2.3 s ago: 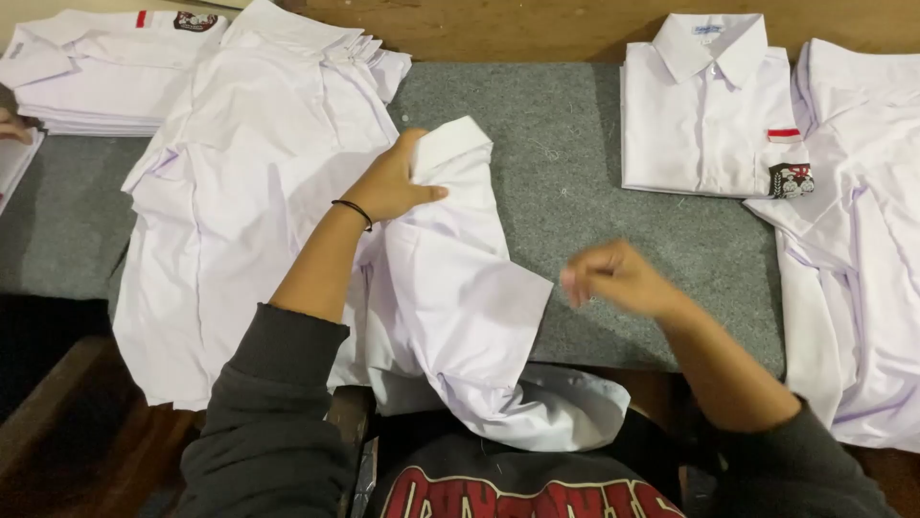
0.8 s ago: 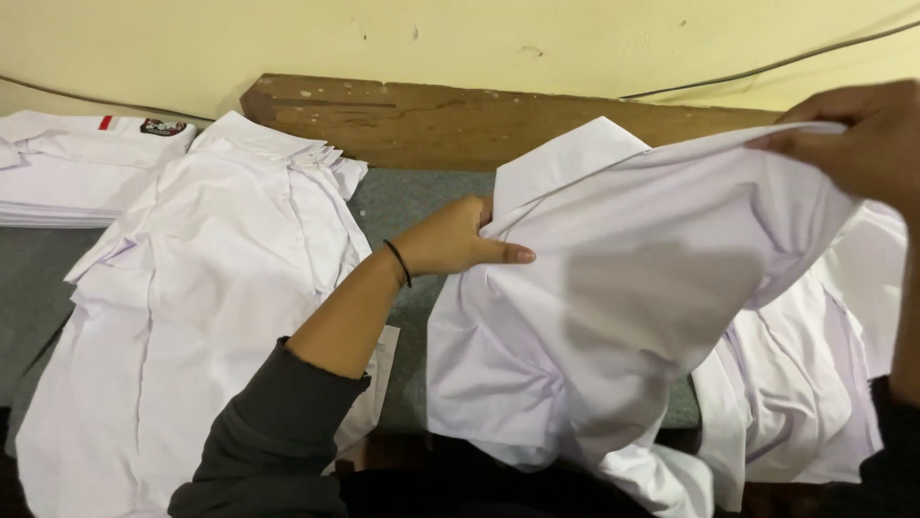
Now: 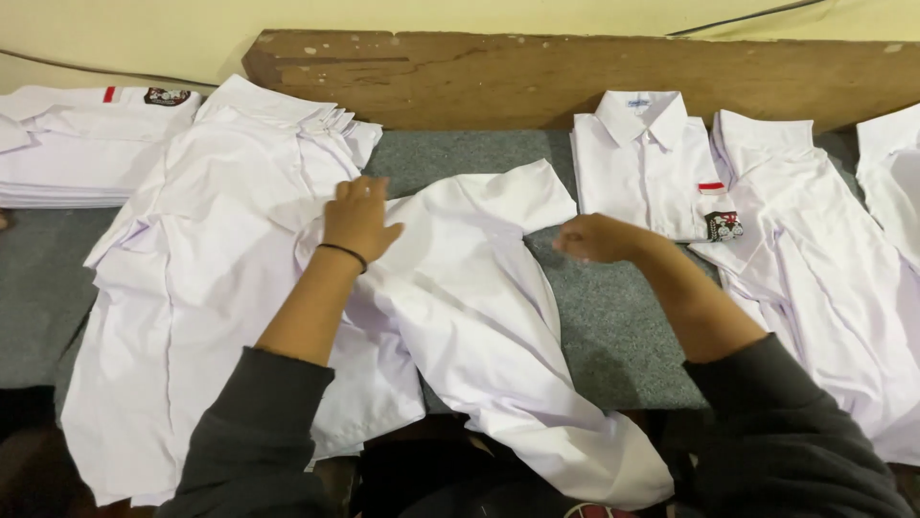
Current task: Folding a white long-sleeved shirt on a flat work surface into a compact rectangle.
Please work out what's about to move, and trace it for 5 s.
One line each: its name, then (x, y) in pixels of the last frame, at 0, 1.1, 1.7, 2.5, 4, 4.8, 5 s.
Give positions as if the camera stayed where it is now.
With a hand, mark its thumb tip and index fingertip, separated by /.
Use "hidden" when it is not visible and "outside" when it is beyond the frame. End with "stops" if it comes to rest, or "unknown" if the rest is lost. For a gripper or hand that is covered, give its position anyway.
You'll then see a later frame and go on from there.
white short-sleeved shirt: (474, 309) (472, 306) (455, 299) (524, 306) (506, 336) stops
left hand: (398, 229)/(385, 183) (424, 129)/(422, 127) (339, 88)/(342, 92) (378, 240)/(333, 188) (349, 226)/(342, 255) (312, 258)/(312, 250) (299, 253)/(305, 246)
right hand: (561, 249)/(562, 253) (500, 253)/(486, 252) (547, 378)/(573, 380) (687, 269)/(704, 257) (679, 240)/(682, 236) (688, 240)/(696, 251) (699, 231)/(706, 237)

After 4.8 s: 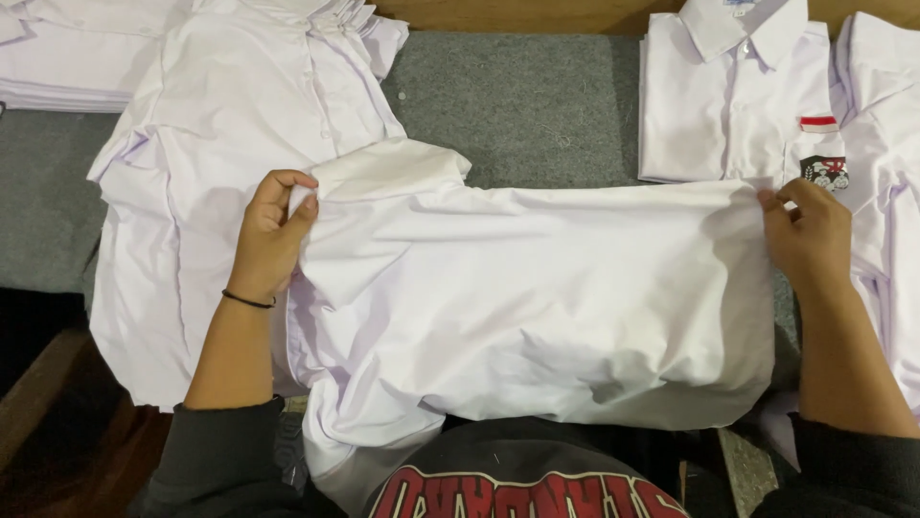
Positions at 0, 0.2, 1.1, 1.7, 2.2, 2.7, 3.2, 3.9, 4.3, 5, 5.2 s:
white short-sleeved shirt: (525, 302) (522, 297) (514, 300) (533, 285) (529, 308) (539, 299) (539, 293) (526, 295) stops
left hand: (311, 196)/(311, 187) (294, 190)/(301, 182) (335, 168)/(323, 139) (333, 152)/(347, 144) (345, 214)/(381, 203) (382, 152)/(369, 161) (364, 164)/(351, 165) (596, 308)/(615, 265) (591, 311)/(615, 280) (558, 341)/(568, 348) (541, 292)/(546, 297)
right hand: (769, 196)/(775, 212) (786, 186)/(793, 196) (725, 194)/(727, 218) (815, 168)/(815, 168) (750, 244)/(771, 239) (782, 197)/(781, 190) (749, 207)/(755, 189) (682, 190)/(676, 184) (787, 182)/(796, 178) (667, 207)/(652, 207) (601, 225)/(566, 237)

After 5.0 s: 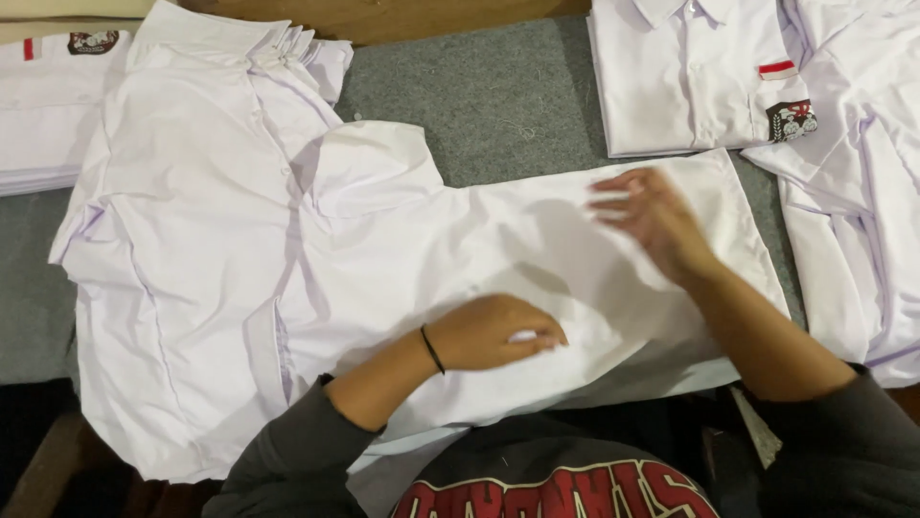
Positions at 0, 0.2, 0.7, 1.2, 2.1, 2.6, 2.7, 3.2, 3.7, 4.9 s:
white short-sleeved shirt: (510, 295) (510, 295) (510, 295) (502, 291) (504, 278) (500, 273) (498, 272) (500, 274) (502, 277) (513, 285)
left hand: (551, 343)/(563, 347) (527, 294)/(533, 297) (311, 129)/(293, 124) (339, 147)/(336, 110) (344, 165)/(346, 153) (322, 147)/(321, 140) (323, 147)/(319, 128) (320, 144)/(328, 142) (322, 149)/(318, 151) (401, 213)/(392, 184)
right hand: (637, 186)/(622, 188) (576, 214)/(543, 231) (507, 171)/(505, 182) (417, 124)/(426, 110) (453, 108)/(457, 102) (454, 103)/(467, 98) (458, 96)/(472, 91) (437, 145)/(428, 129) (424, 182)/(409, 170) (408, 199)/(403, 193)

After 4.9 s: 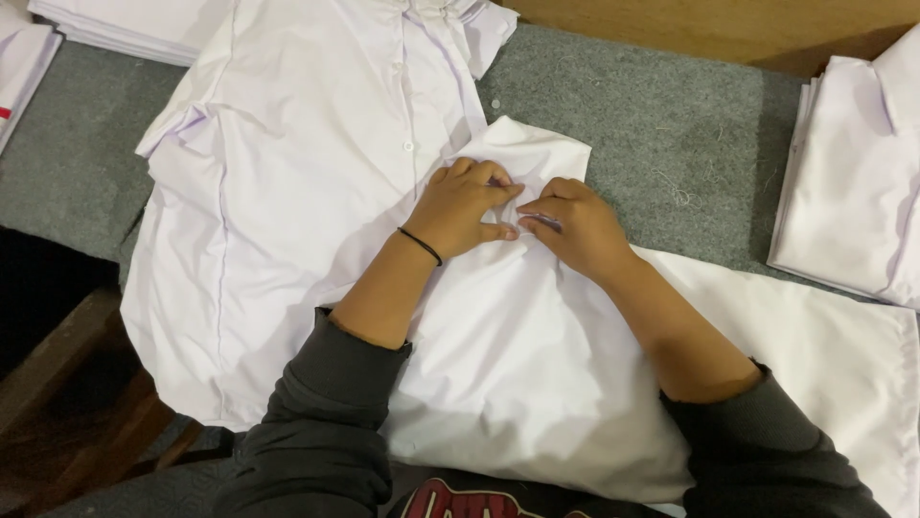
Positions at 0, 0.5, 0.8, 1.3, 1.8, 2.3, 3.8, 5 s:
white short-sleeved shirt: (604, 360) (604, 358) (605, 359) (607, 354) (610, 354) (623, 355) (624, 362) (604, 368)
left hand: (516, 236)/(516, 197) (515, 235)/(517, 193) (516, 216)/(527, 179) (502, 207)/(503, 161) (502, 177)/(472, 104) (512, 216)/(528, 218) (500, 153)/(528, 140) (525, 169)/(536, 137)
right hand: (528, 223)/(526, 214) (606, 156)/(611, 160) (654, 146)/(660, 136) (685, 123)/(682, 127) (671, 126)/(665, 131) (599, 172)/(601, 128) (608, 164)/(608, 124) (611, 157)/(623, 135)

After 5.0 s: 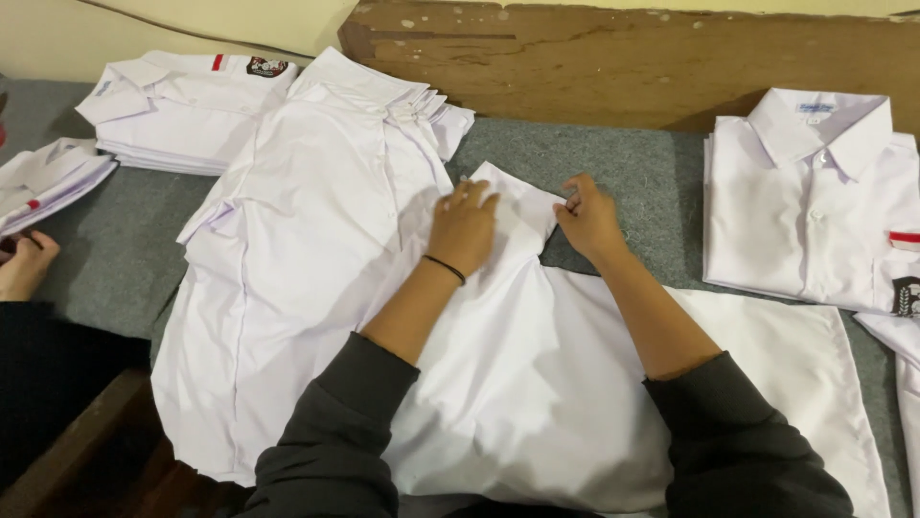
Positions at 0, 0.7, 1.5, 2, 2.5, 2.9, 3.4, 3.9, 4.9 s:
white short-sleeved shirt: (582, 388) (567, 378) (558, 381) (554, 379) (553, 390) (545, 388) (554, 393) (587, 395) (614, 398)
left hand: (489, 224)/(495, 199) (543, 298)/(528, 254) (541, 293)/(529, 253) (536, 300)/(529, 260) (417, 326)/(417, 296) (377, 290)/(370, 288) (425, 330)/(426, 298) (425, 266)/(409, 224) (437, 254)/(437, 219)
right hand: (559, 208)/(566, 190) (548, 168)/(551, 167) (482, 165)/(455, 188) (462, 185)/(440, 212) (488, 192)/(474, 193) (522, 209)/(504, 211) (686, 360)/(691, 309) (831, 325)/(839, 309) (887, 327)/outside

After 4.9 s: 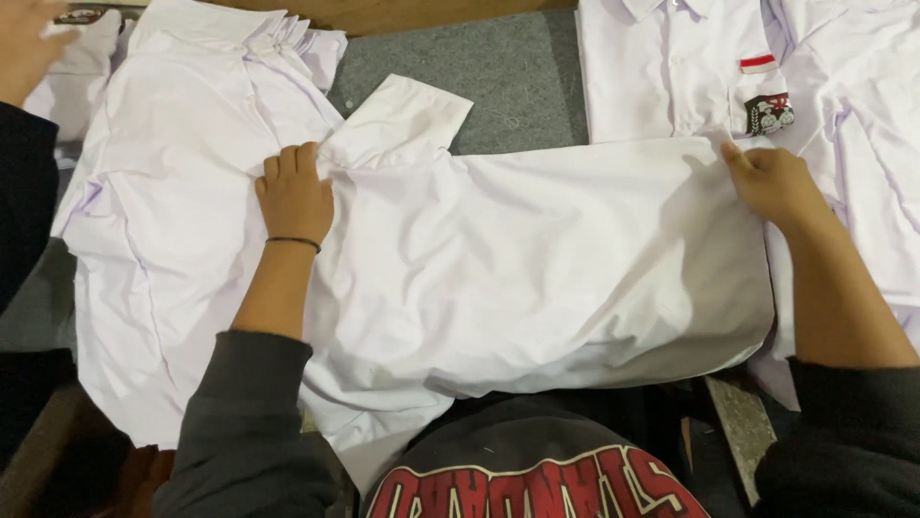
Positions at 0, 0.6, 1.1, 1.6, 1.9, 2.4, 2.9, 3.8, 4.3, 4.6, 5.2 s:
white short-sleeved shirt: (517, 273) (503, 272) (500, 276) (497, 274) (496, 274) (502, 276) (500, 281) (504, 278) (503, 299) stops
left hand: (327, 186)/(313, 149) (280, 259)/(268, 263) (279, 267)/(263, 256) (481, 290)/(478, 247) (435, 307)/(420, 262) (473, 335)/(466, 281) (365, 274)/(372, 246) (305, 166)/(310, 171) (282, 290)/(297, 296) (269, 298)/(306, 290) (287, 370)/(318, 400)
right hand: (725, 144)/(760, 186) (753, 233)/(764, 240) (751, 234)/(777, 238) (502, 295)/(495, 255) (697, 235)/(725, 196) (644, 277)/(647, 229) (692, 207)/(692, 185) (686, 160)/(686, 156) (743, 237)/(729, 234) (739, 275)/(712, 257) (722, 257)/(716, 246)

